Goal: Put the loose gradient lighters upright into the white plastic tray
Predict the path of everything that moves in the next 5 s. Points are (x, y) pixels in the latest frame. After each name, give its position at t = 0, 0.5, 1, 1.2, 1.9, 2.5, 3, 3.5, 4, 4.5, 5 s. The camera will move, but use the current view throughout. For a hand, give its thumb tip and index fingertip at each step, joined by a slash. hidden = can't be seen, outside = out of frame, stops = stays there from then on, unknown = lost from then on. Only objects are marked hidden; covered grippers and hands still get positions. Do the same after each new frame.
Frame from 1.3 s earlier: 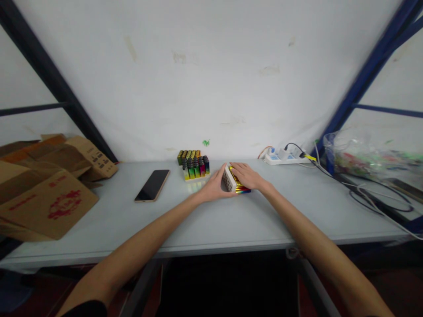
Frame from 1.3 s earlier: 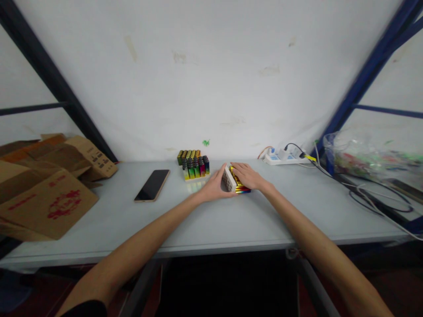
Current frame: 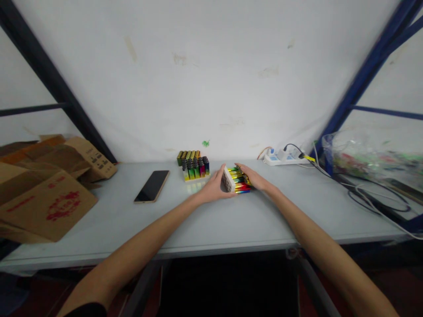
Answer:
right hand: (240, 167)/(233, 163) (242, 169)/(234, 165) (244, 170)/(236, 165) (245, 172)/(237, 169) (249, 177)/(245, 172) (239, 171)/(232, 165) (232, 177)/(225, 169) (231, 180)/(224, 172) (237, 178)/(231, 173) (242, 174)/(235, 167) (246, 174)/(240, 168)

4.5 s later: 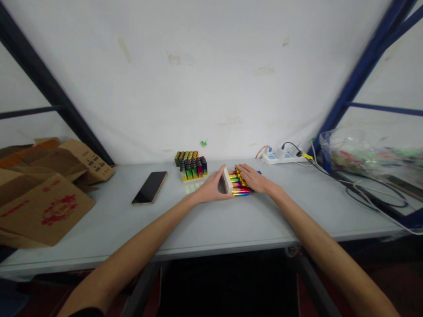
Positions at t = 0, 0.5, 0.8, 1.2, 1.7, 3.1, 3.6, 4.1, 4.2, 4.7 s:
bunch of gold-topped gradient lighters: (241, 182) (241, 182) (241, 182) (242, 182) (249, 181) (248, 184) (253, 182) stops
right hand: (241, 173)/(234, 167) (245, 173)/(238, 168) (246, 175)/(240, 170) (242, 174)/(237, 167) (231, 183)/(223, 175) (250, 174)/(242, 170) (231, 183)/(223, 177) (234, 184)/(227, 178) stops

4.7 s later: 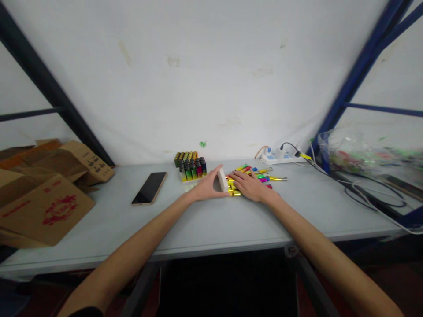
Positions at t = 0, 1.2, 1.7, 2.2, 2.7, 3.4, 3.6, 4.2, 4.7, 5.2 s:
white plastic tray: (222, 180) (216, 182) (218, 170) (225, 172) (225, 170) (219, 171) stops
white plastic tray: (194, 180) (194, 180) (194, 180) (194, 180) (194, 180) (195, 179) (194, 179) (192, 190) (202, 195) (206, 194)
bunch of black-topped gradient lighters: (192, 168) (192, 168) (192, 168) (192, 168) (192, 168) (194, 168) (192, 169) (190, 178) (201, 183) (209, 179)
left hand: (229, 196)/(222, 165) (221, 197)/(220, 173) (219, 173)/(211, 170) (218, 175)/(218, 173) (221, 179)/(222, 174) (194, 180)/(186, 159) (194, 180)/(185, 159) (187, 192)/(186, 164) (200, 198)/(196, 166) (200, 193)/(196, 163)
right hand: (235, 183)/(228, 178) (234, 184)/(228, 182) (231, 183)/(230, 182) (240, 174)/(240, 178) (240, 175)/(240, 179) (232, 181)/(230, 178) (228, 182)/(226, 180) (241, 174)/(237, 172) (232, 172)/(229, 166) (217, 186)/(214, 166)

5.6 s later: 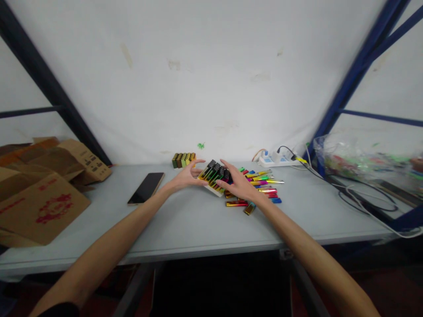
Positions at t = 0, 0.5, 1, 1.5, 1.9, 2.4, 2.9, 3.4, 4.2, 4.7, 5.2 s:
white plastic tray: (211, 188) (214, 182) (215, 179) (218, 181) (221, 181) stops
bunch of black-topped gradient lighters: (216, 175) (223, 174) (224, 176) (228, 178) (231, 180) (233, 181) (235, 180) stops
left hand: (207, 184)/(206, 163) (214, 168)/(210, 167) (221, 177)/(218, 170) (224, 177)/(223, 172) (228, 176)/(226, 173) (229, 174)/(224, 175) (228, 171)/(226, 173) (227, 170)/(223, 174) stops
right hand: (218, 182)/(220, 160) (221, 173)/(222, 160) (223, 172)/(225, 161) (225, 174)/(230, 167) (228, 173)/(225, 164) (230, 173)/(226, 166) (235, 171)/(230, 167) (243, 171)/(237, 169) (240, 171)/(238, 172) (238, 173)/(238, 171) (240, 172)/(242, 174)

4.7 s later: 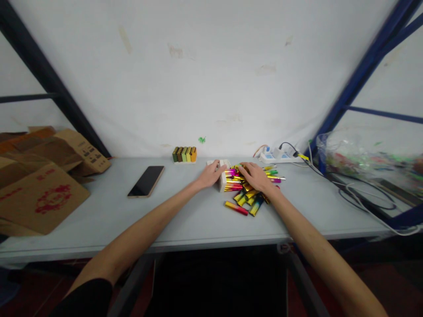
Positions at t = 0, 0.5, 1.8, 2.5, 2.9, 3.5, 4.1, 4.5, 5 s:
bunch of black-topped gradient lighters: (237, 178) (238, 178) (244, 178) stops
left hand: (226, 166)/(222, 170) (226, 166)/(222, 170) (228, 168)/(225, 167) (222, 167)/(221, 166) (225, 167)/(223, 167) (219, 166)/(218, 167) (219, 166)/(219, 166) (218, 166)/(218, 166) (216, 166)/(217, 162)
right hand: (239, 168)/(239, 166) (241, 167)/(242, 170) (226, 173)/(226, 174) (232, 172)/(233, 172) (226, 174)/(225, 174) (228, 177)/(225, 174) (219, 186)/(217, 175) stops

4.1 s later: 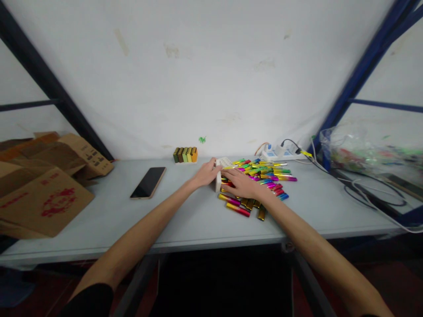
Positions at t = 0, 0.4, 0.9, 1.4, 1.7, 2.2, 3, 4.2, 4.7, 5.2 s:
white plastic tray: (218, 178) (218, 179) (216, 179) (217, 177) (216, 177) (201, 179) (192, 181) (196, 187) stops
left hand: (221, 166)/(220, 166) (219, 166)/(219, 166) (217, 166)/(218, 161) (222, 191)/(223, 162) (219, 189)/(221, 161) (206, 192)/(204, 170) (189, 185)/(190, 176) (194, 197)/(189, 185) (195, 197)/(189, 186) (192, 198)/(192, 183)
right hand: (221, 186)/(218, 175) (220, 186)/(218, 176) (219, 187)/(217, 177) (221, 186)/(217, 176) (221, 185)/(218, 176) (223, 185)/(220, 178) (239, 217)/(231, 194) (228, 189)/(228, 178) (263, 196)/(264, 195) (258, 201)/(257, 196)

